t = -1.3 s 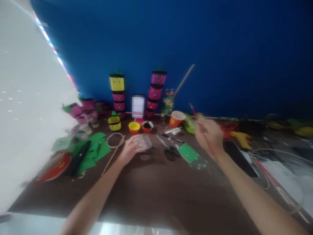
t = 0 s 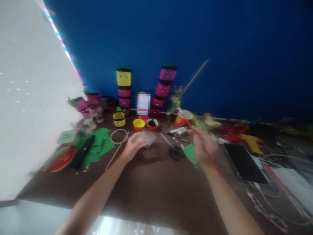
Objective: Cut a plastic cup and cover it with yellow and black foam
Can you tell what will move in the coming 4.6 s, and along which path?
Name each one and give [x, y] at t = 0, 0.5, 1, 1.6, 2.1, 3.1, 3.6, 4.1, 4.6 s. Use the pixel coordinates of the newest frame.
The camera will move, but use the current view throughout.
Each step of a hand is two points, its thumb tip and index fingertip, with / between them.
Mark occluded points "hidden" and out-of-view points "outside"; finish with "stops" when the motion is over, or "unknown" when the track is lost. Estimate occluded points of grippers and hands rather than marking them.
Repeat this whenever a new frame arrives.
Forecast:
clear plastic cup: [146, 139] [142, 136] [136, 135] [136, 135] [138, 135] [143, 136] stops
red-handled paintbrush: [203, 145] [195, 126] [187, 125] [185, 124] [181, 126] [175, 136] stops
left hand: [143, 140]/[143, 133] [143, 138]/[139, 133] [138, 135]/[134, 130] [139, 137]/[133, 129] [144, 139]/[136, 129] [146, 139]/[141, 131] stops
right hand: [196, 135]/[193, 127] [184, 120]/[182, 118] [173, 120]/[173, 120] [173, 121]/[172, 123] [168, 123]/[167, 125] [182, 135]/[181, 137] [179, 137]/[178, 139] [179, 136]/[178, 138] [182, 137]/[181, 139]

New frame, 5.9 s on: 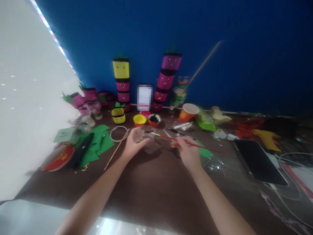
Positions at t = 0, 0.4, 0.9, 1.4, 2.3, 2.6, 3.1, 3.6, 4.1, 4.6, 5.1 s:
red-handled paintbrush: [181, 142] [182, 140] [183, 142] [183, 143] [181, 142] [180, 141] [180, 138] [180, 139] [181, 137] [182, 140] [184, 135]
left hand: [149, 139]/[142, 129] [148, 138]/[141, 129] [149, 139]/[143, 129] [149, 139]/[143, 128] [149, 139]/[143, 128] [149, 139]/[142, 128] [147, 137]/[141, 128] [147, 137]/[141, 128] [145, 137]/[141, 127] [143, 136]/[142, 127] [141, 134]/[140, 127]
right hand: [177, 137]/[177, 141] [180, 135]/[180, 139] [180, 139]/[181, 140] [176, 140]/[177, 140] [177, 137]/[176, 140] [177, 137]/[176, 139] [181, 135]/[180, 138] [181, 136]/[179, 139] [184, 134]/[183, 138] [181, 138]/[181, 138] [185, 135]/[185, 135]

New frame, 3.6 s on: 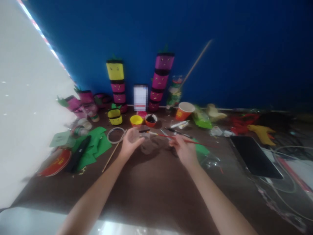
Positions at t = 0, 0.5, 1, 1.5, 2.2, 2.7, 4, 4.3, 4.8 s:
clear plastic cup: [139, 136] [139, 135] [139, 134] [138, 134] [134, 133] [132, 133] [141, 136] stops
red-handled paintbrush: [176, 138] [177, 136] [178, 139] [180, 134] [178, 120] [181, 122] [176, 135] stops
left hand: [143, 138]/[138, 128] [142, 137]/[138, 128] [140, 136]/[139, 128] [138, 135]/[136, 128] [135, 132]/[132, 128] [132, 130]/[135, 128] [140, 137]/[139, 132] [141, 136]/[140, 131] unknown
right hand: [177, 134]/[175, 138] [179, 133]/[179, 137] [176, 137]/[177, 137] [181, 133]/[181, 134] [164, 119]/[164, 121] [169, 119]/[168, 121] [177, 133]/[176, 134] [178, 132]/[178, 133] [176, 133]/[176, 134]

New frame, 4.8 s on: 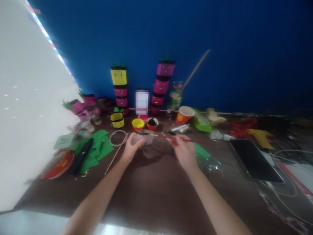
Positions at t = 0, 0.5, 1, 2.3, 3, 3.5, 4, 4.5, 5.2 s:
red-handled paintbrush: [176, 138] [177, 137] [178, 136] [177, 138] [176, 138] [175, 139] [187, 138] [187, 138] [200, 137]
right hand: [177, 137]/[177, 138] [179, 136]/[179, 137] [183, 135]/[183, 136] [181, 135]/[181, 138] [181, 135]/[181, 139] [180, 136]/[179, 139] [189, 134]/[185, 138] [188, 135]/[184, 137] [193, 133]/[191, 136]

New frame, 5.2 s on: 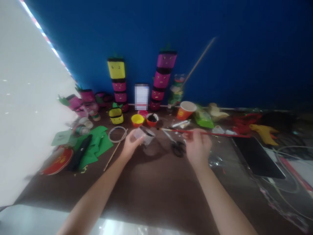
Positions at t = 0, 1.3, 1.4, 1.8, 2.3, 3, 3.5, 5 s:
clear plastic cup: [145, 136] [142, 134] [142, 134] [141, 130] [144, 133] stops
red-handled paintbrush: [202, 133] [179, 134] [180, 134] [177, 130] [179, 136] [178, 139] [178, 137] [181, 138]
right hand: [195, 129]/[192, 132] [182, 130]/[180, 134] [183, 130]/[182, 133] [188, 128]/[186, 130] [180, 134]/[180, 135] [175, 135]/[175, 136] [178, 133]/[178, 135] [179, 136]/[180, 135]

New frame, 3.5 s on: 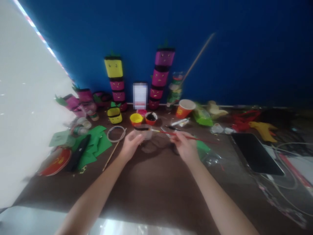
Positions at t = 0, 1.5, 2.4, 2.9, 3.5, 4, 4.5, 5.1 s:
red-handled paintbrush: [177, 136] [180, 136] [185, 136] [184, 126] [179, 124] [178, 131] [178, 140] [179, 140]
left hand: [142, 134]/[142, 131] [138, 132]/[139, 130] [135, 130]/[140, 129] [129, 125]/[138, 126] [136, 130]/[140, 126] [143, 135]/[140, 130] stops
right hand: [177, 132]/[177, 133] [177, 135]/[178, 134] [180, 134]/[181, 133] [169, 120]/[167, 121] [164, 119]/[162, 120] [179, 130]/[180, 131] [176, 138]/[177, 139] [175, 136]/[176, 137]

